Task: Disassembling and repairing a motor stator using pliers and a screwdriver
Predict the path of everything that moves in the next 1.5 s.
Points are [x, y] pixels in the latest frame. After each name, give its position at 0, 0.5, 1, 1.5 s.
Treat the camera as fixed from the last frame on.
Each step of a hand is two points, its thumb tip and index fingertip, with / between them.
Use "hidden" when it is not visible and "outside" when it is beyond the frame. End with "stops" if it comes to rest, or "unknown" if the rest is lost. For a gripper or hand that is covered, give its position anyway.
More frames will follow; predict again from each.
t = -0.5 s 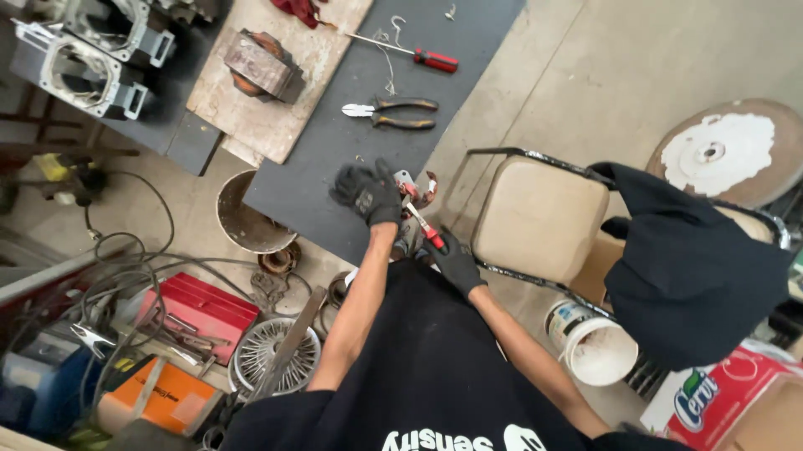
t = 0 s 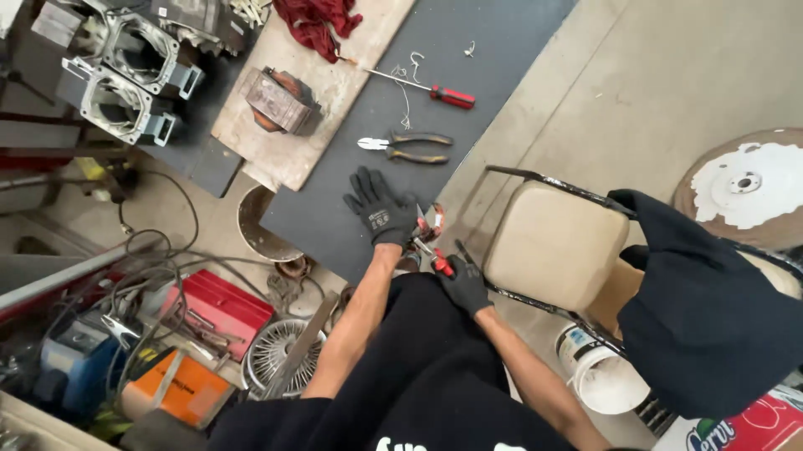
red-handled pliers: [435, 257] [431, 257] [437, 258] [474, 284]
copper wire coil: [434, 222] [426, 225] [436, 219] [469, 250]
right hand: [435, 269]/[446, 256] [428, 266]/[429, 253] [443, 274]/[443, 271] [466, 305]/[470, 309]

